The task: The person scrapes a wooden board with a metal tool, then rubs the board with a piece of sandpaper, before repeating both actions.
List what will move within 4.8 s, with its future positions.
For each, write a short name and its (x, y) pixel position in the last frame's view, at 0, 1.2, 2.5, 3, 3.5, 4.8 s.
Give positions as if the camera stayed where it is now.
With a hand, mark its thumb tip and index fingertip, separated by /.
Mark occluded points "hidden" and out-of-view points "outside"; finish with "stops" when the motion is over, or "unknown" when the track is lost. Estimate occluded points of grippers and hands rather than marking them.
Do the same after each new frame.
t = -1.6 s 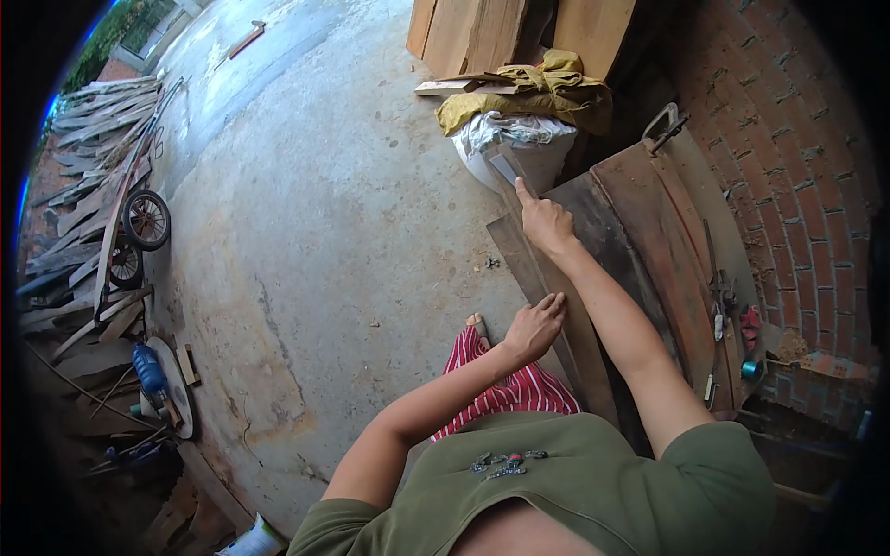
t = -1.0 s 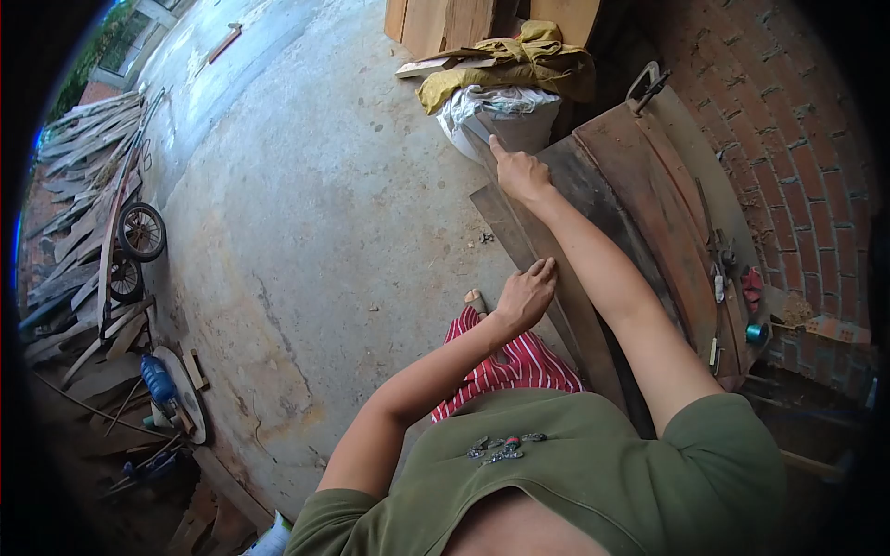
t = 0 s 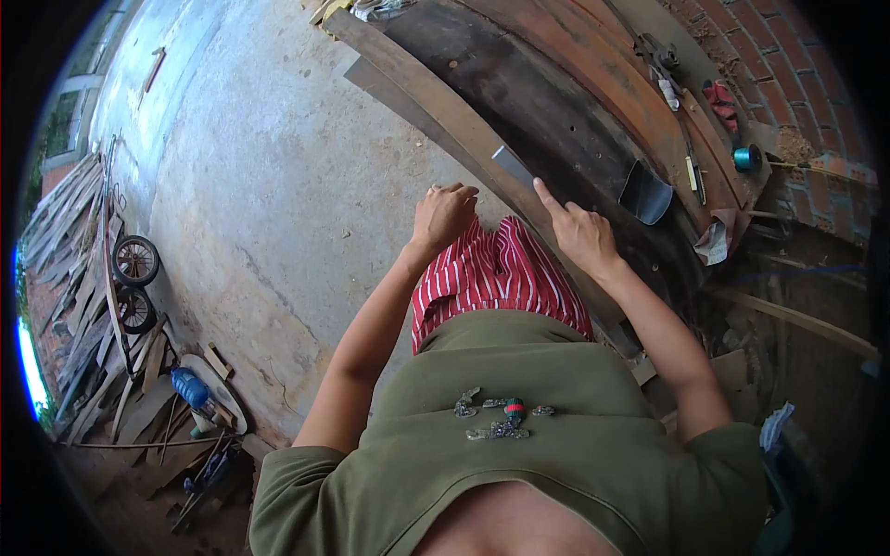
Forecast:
flat metal chisel: (523, 174) (515, 179) (539, 189) (531, 182) (526, 179) (520, 165)
left hand: (470, 204)/(472, 191) (516, 219)/(542, 178) (534, 236)/(560, 191) (529, 236)/(548, 181) (526, 235)/(537, 184) (518, 214)/(525, 168)
right hand: (563, 217)/(540, 180) (551, 219)/(544, 199) (574, 235)/(562, 210) (567, 230)/(553, 200) (565, 229)/(551, 190) (555, 212)/(541, 173)

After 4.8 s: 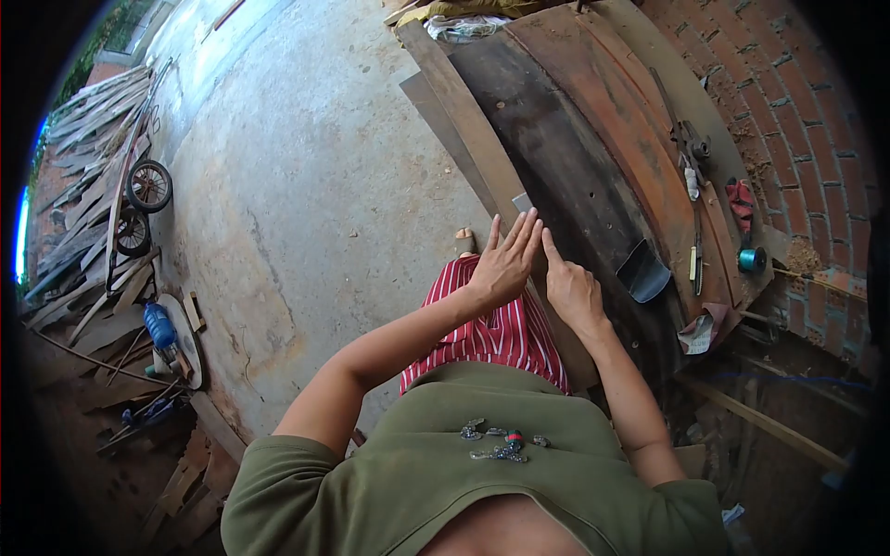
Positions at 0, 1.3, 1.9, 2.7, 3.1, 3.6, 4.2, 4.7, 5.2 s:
flat metal chisel: (533, 215) (477, 143) (505, 164) (464, 92) (460, 93) (457, 108) (455, 90) (442, 85) (438, 77)
left hand: (518, 260)/(537, 219) (470, 184)/(482, 148) (495, 203)/(508, 166) (463, 133)/(468, 95) (458, 134)/(463, 98) (452, 147)/(459, 113) (452, 134)/(457, 94) (437, 128)/(443, 91) (431, 115)/(437, 81)
right hand: (553, 267)/(550, 228) (502, 191)/(493, 150) (527, 213)/(521, 172) (484, 130)/(482, 99) (481, 130)/(476, 100) (481, 152)/(473, 115) (473, 129)/(469, 96) (457, 120)/(453, 88) (450, 109)/(446, 77)

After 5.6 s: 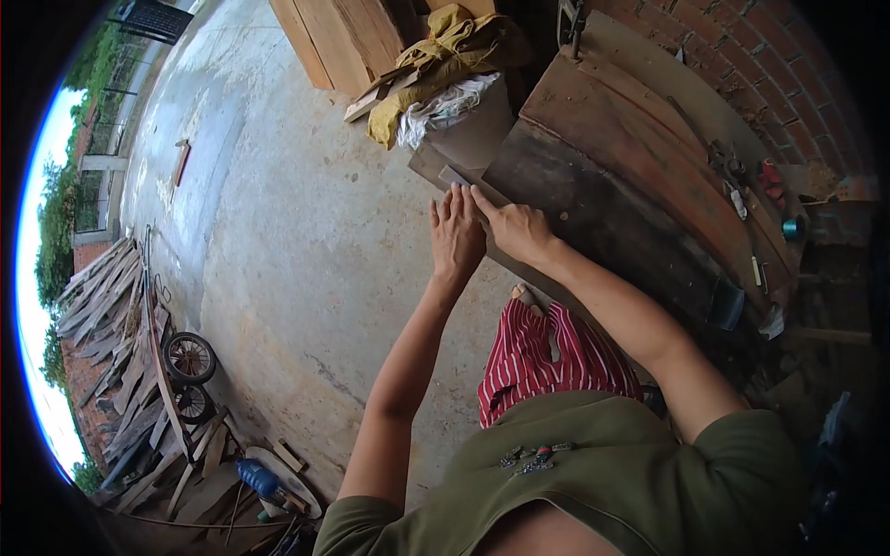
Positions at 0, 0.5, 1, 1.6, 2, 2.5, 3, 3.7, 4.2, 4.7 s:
flat metal chisel: (462, 183) (454, 167) (648, 330) (707, 371) (698, 381) (686, 351) (672, 338) (671, 349) (657, 341) (660, 346)
left hand: (473, 220)/(465, 186) (465, 204)/(457, 168) (635, 366)/(653, 336) (623, 328)/(649, 305) (637, 347)/(665, 322) (645, 374)/(661, 350) (642, 377)/(660, 351) (645, 378)/(661, 353) (644, 377)/(654, 349) (642, 377)/(650, 348)
right hand: (496, 223)/(479, 185) (482, 201)/(468, 167) (676, 365)/(670, 334) (704, 404)/(715, 377) (704, 404)/(710, 380) (701, 379)/(698, 351) (689, 366)/(683, 336) (688, 376)/(681, 345) (677, 368)/(668, 338) (679, 372)/(673, 344)

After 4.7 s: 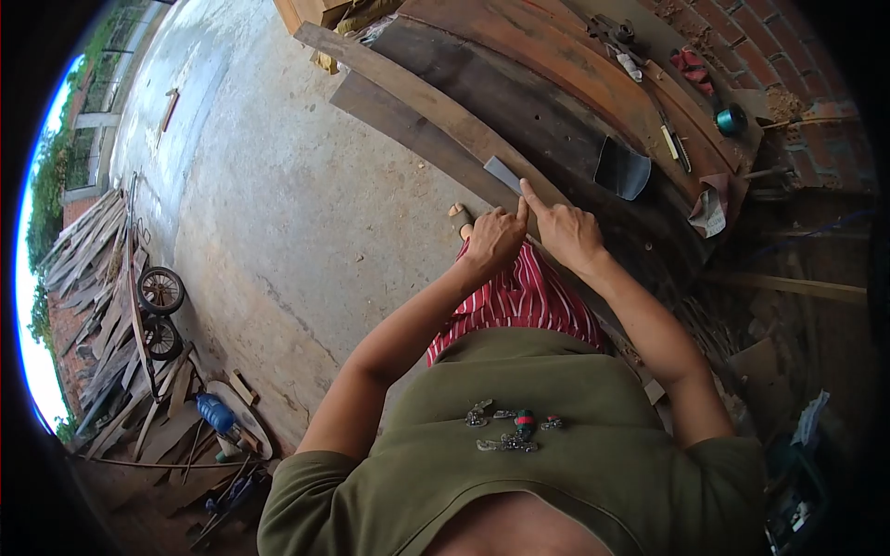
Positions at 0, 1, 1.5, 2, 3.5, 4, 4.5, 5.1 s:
flat metal chisel: (510, 178) (525, 168) (511, 153) (500, 146) (456, 130) (456, 133) (467, 135) (458, 126)
left hand: (511, 234)/(517, 200) (509, 219)/(516, 183) (507, 215)/(509, 185) (507, 214)/(511, 180) (495, 216)/(507, 194) (495, 217)/(498, 205) (497, 213)/(510, 182) (500, 214)/(499, 200)
right hand: (547, 220)/(527, 178) (551, 204)/(541, 166) (544, 188)/(529, 153) (534, 182)/(517, 146) (493, 163)/(471, 127) (496, 170)/(476, 134) (507, 172)/(488, 135) (498, 157)/(475, 124)

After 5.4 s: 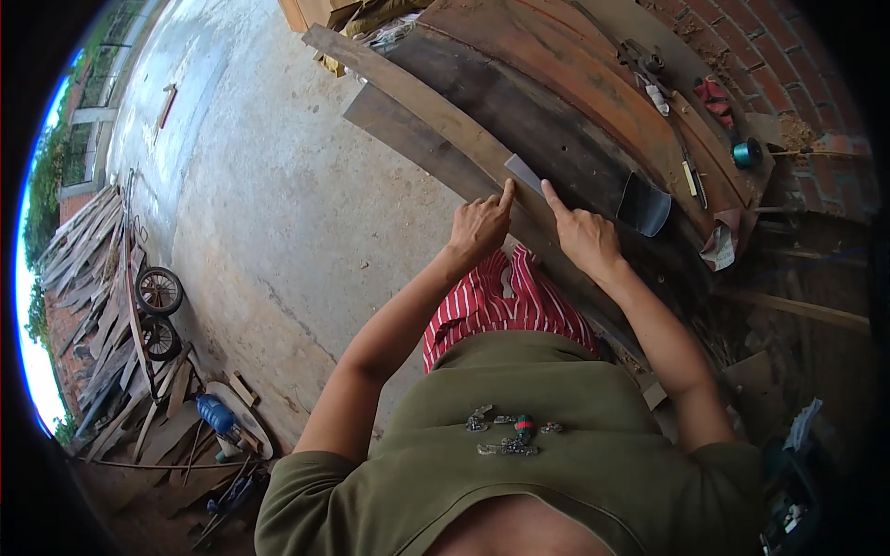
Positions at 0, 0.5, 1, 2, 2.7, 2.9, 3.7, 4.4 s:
flat metal chisel: (531, 178) (503, 153) (524, 180) (617, 281) (597, 263) (613, 299) (587, 275) (551, 228)
left hand: (506, 221)/(509, 179) (496, 210)/(498, 173) (498, 223)/(500, 179) (519, 243)/(526, 207) (509, 243)/(521, 213) (506, 242)/(525, 208) (563, 304)/(598, 271) (530, 261)/(562, 223)
right hand: (565, 222)/(548, 181) (539, 193)/(521, 154) (563, 223)/(544, 186) (639, 322)/(633, 288) (623, 307)/(616, 275) (636, 333)/(627, 302) (616, 316)/(604, 280) (583, 269)/(568, 231)

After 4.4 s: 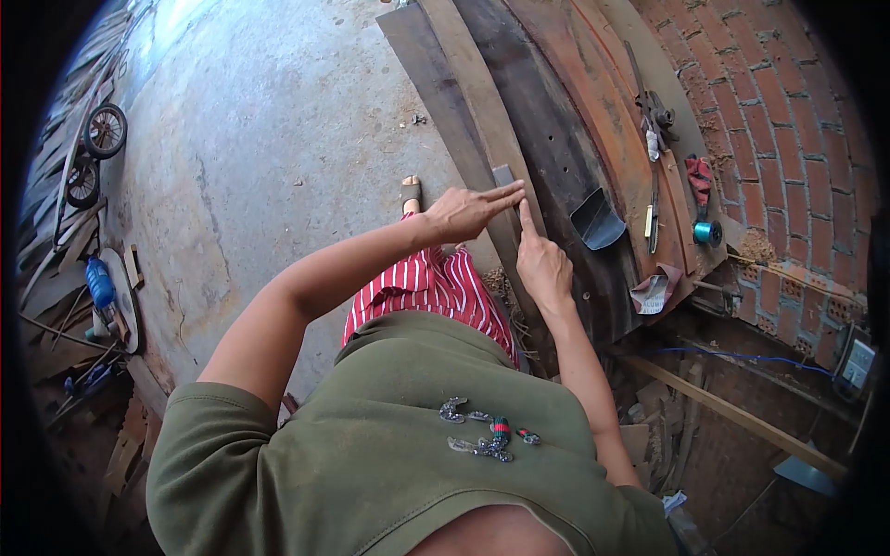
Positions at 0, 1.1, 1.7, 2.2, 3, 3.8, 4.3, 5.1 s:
flat metal chisel: (512, 190) (490, 113) (513, 155) (546, 248) (503, 149) (501, 160) (494, 133) (500, 112)
left hand: (477, 213)/(525, 191) (458, 148)/(503, 117) (477, 176)/(522, 154) (507, 270)/(551, 251) (467, 180)/(504, 150) (463, 193)/(500, 164) (459, 162)/(491, 136) (463, 143)/(497, 116)
right hand: (525, 243)/(526, 200) (504, 154)/(507, 121) (527, 201)/(530, 165) (560, 300)/(562, 259) (519, 199)/(519, 159) (518, 209)/(518, 171) (508, 181)/(510, 144) (513, 160)/(518, 120)

